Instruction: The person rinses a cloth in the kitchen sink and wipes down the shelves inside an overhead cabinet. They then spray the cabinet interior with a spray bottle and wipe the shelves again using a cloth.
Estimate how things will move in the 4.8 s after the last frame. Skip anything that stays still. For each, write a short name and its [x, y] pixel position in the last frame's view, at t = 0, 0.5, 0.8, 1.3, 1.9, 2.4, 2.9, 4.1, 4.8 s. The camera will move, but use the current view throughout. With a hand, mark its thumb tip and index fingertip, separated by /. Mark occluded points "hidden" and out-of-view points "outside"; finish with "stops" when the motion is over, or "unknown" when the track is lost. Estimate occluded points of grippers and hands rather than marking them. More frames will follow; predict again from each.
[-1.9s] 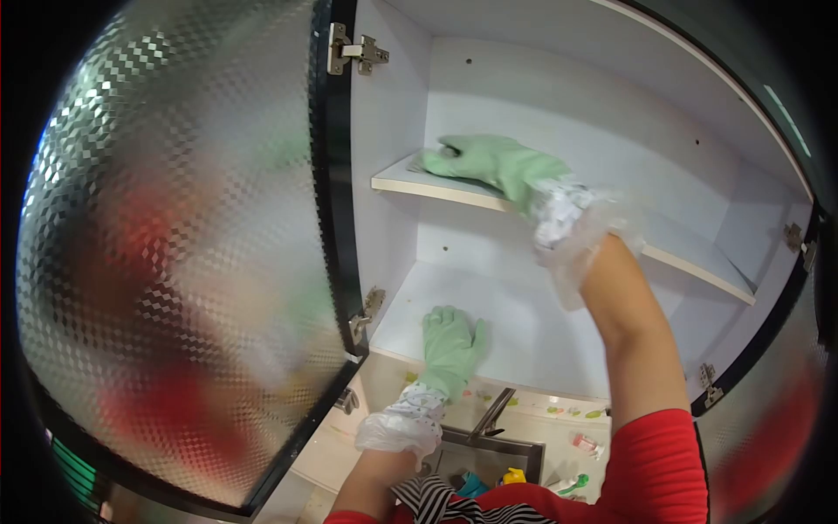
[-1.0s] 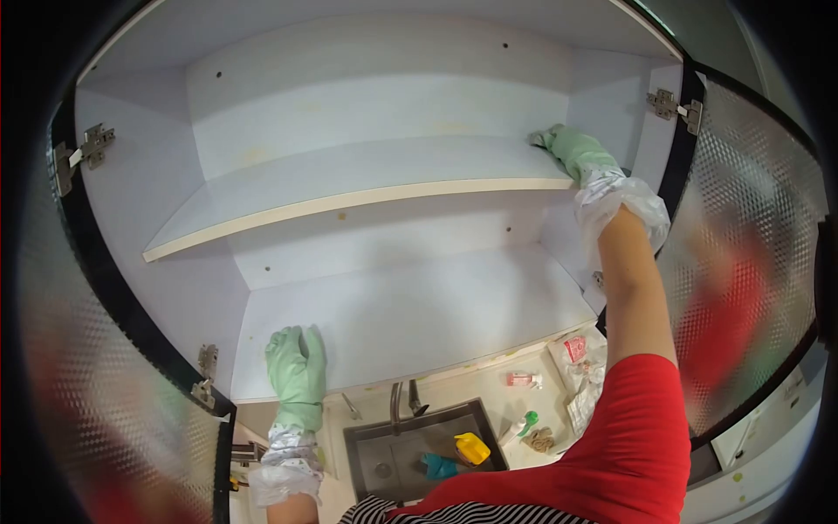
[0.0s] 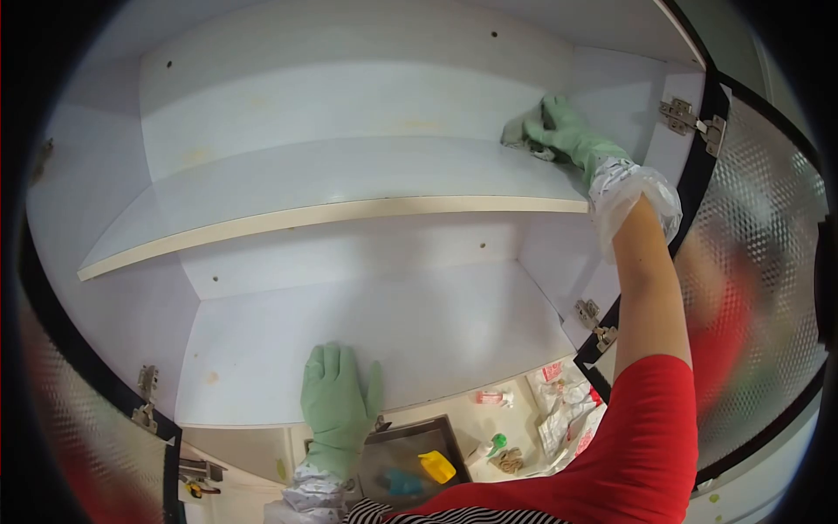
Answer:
grey cleaning cloth: [525, 132] [518, 136] [557, 97] [529, 139] [522, 135] [473, 130] [399, 92] [388, 146] [218, 177]
right hand: [531, 118]/[542, 104] [527, 148]/[526, 141] [563, 86]/[570, 86] [546, 146]/[541, 133] [525, 129]/[541, 112] [458, 136]/[464, 134] [398, 75]/[404, 79] [378, 133]/[404, 135] [228, 192]/[243, 184]

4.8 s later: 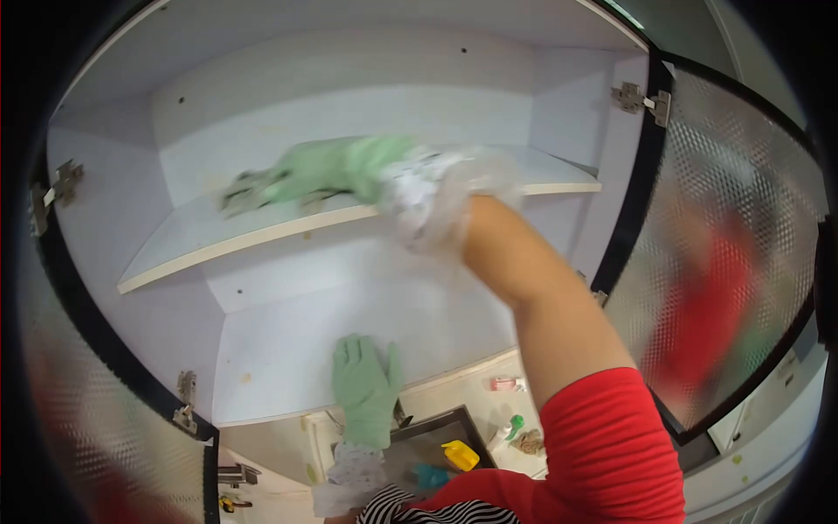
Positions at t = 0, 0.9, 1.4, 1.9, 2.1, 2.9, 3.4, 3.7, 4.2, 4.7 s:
grey cleaning cloth: [253, 194] [566, 155] [514, 141] [506, 140] [497, 140] [503, 135] [407, 131] [529, 116] [520, 147] [341, 175]
right hand: [265, 205]/[272, 200] [550, 142]/[555, 143] [501, 132]/[513, 134] [500, 148]/[514, 141] [493, 143]/[495, 142] [497, 154]/[502, 133] [411, 104]/[414, 118] [512, 90]/[520, 93] [507, 146]/[523, 145] [354, 178]/[361, 165]

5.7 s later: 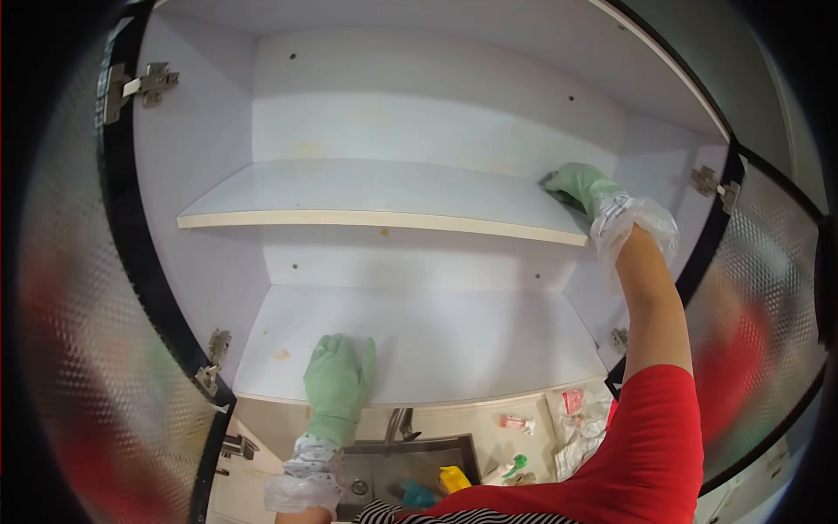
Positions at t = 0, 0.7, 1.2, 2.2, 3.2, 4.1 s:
grey cleaning cloth: [555, 187] [378, 175] [553, 167] [406, 141] [259, 208] [517, 333]
right hand: [549, 188]/[559, 192] [406, 197]/[393, 171] [543, 158]/[553, 165] [442, 128]/[444, 115] [285, 227]/[263, 187] [513, 344]/[516, 335]

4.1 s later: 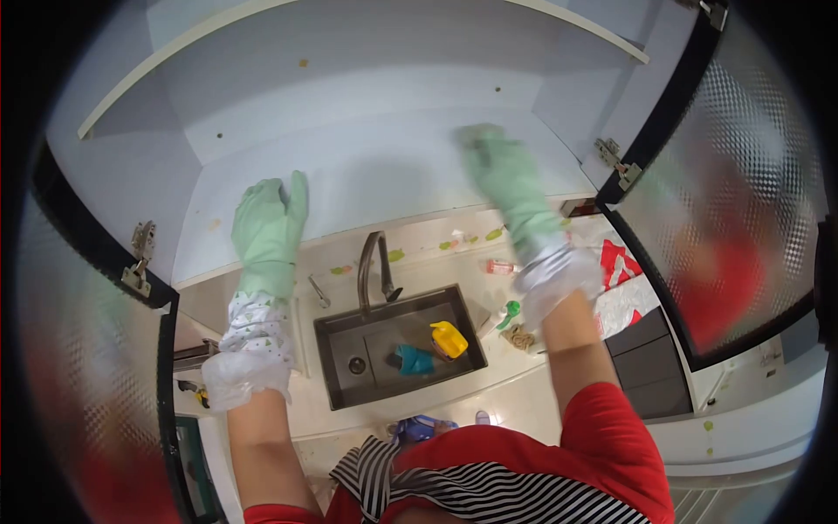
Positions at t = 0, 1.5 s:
grey cleaning cloth: [477, 136] [339, 125]
left hand: [299, 179]/[280, 198] [294, 177]/[270, 178]
right hand: [474, 148]/[477, 140] [339, 136]/[348, 131]

